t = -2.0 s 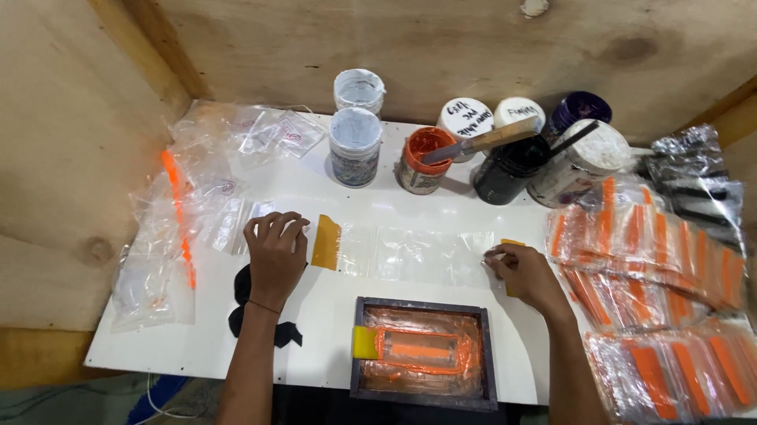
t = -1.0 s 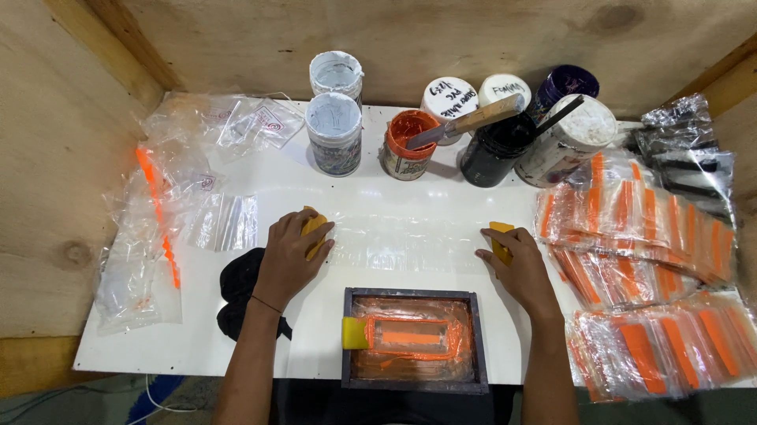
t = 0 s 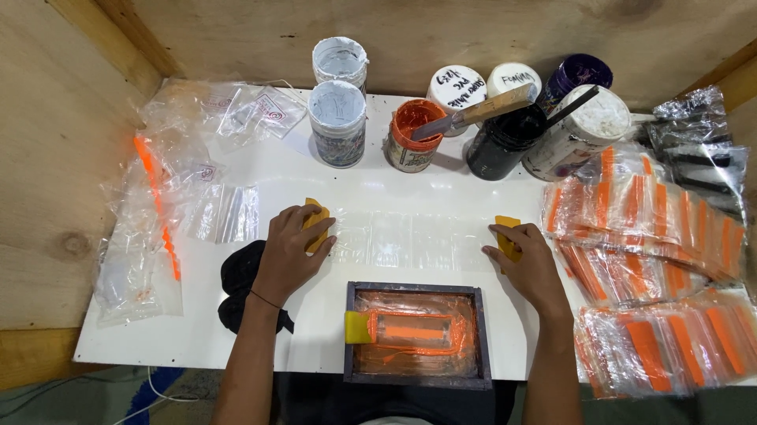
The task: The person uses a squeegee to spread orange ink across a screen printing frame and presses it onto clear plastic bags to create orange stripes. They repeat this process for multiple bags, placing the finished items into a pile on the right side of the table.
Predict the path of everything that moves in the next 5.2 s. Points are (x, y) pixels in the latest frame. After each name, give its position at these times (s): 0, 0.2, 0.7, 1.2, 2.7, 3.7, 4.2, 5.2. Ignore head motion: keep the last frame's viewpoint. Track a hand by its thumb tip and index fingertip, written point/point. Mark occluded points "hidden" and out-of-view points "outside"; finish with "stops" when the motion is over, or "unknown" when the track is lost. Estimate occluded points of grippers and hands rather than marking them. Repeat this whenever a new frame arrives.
dark wooden screen printing frame: (416, 333) (416, 333) (417, 333) (404, 329) (352, 238) stops
small yellow squeegee: (360, 327) (360, 327) (360, 327) (360, 327) (360, 327) (332, 193) (337, 196) (338, 211)
left hand: (333, 239)/(334, 221) (332, 238)/(333, 221) (325, 229)/(325, 217) (316, 221)/(316, 206) stops
right hand: (490, 252)/(494, 228) (492, 245)/(497, 225) (398, 298)/(394, 283) (396, 282)/(391, 271) (380, 224)/(393, 216) (360, 183)/(357, 162) (360, 194)/(353, 183) (353, 221)/(350, 215)

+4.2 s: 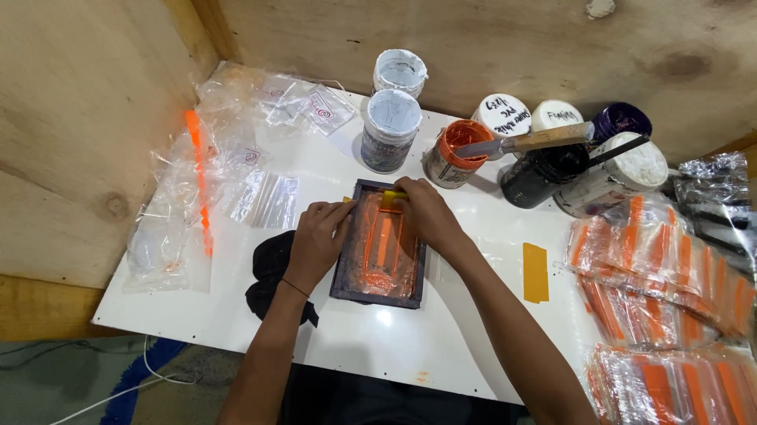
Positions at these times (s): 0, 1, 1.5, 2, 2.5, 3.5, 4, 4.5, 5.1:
small yellow squeegee: (393, 199) (386, 216) (386, 236) (385, 261) (382, 288) (422, 185) stops
right hand: (399, 202)/(393, 191) (389, 227)/(387, 220) (388, 243)/(384, 236) (384, 270)/(381, 260) (387, 290)/(378, 283) (415, 195)/(413, 180) (451, 243)/(450, 225) (432, 259)/(433, 233) (436, 255)/(436, 233)

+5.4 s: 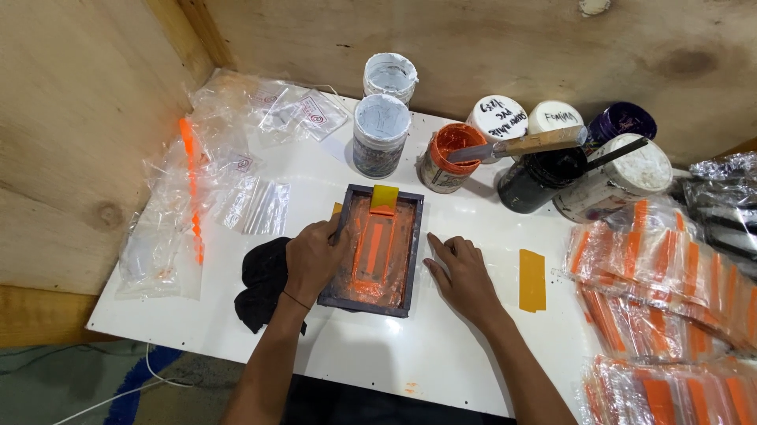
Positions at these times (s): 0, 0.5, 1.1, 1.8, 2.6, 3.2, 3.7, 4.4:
dark wooden screen printing frame: (373, 249) (373, 249) (372, 249) (371, 249) (364, 233) (387, 252) (407, 256) (463, 266)
left hand: (345, 229)/(341, 224) (346, 229)/(340, 228) (346, 227)/(340, 229) (346, 225)/(340, 232) (329, 217)/(322, 211) (353, 233)/(346, 219) (366, 234)/(362, 225) (358, 245)/(361, 236)
right hand: (427, 262)/(427, 238) (428, 261)/(427, 238) (428, 261)/(427, 238) (427, 261)/(427, 239) (428, 261)/(428, 236) (444, 246)/(441, 227) (446, 252)/(454, 233) (501, 265)/(508, 248)

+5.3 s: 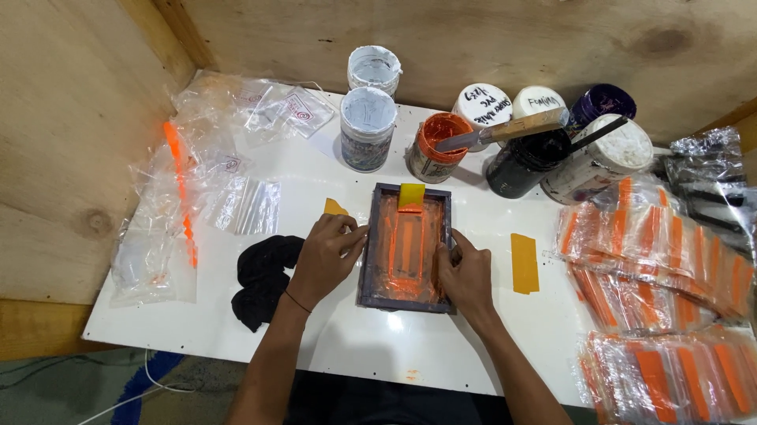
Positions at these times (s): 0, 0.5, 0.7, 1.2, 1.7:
right hand: (442, 244)/(447, 232) (439, 245)/(445, 232) (434, 247)/(441, 230) (435, 242)/(455, 228) (427, 213)/(428, 195)

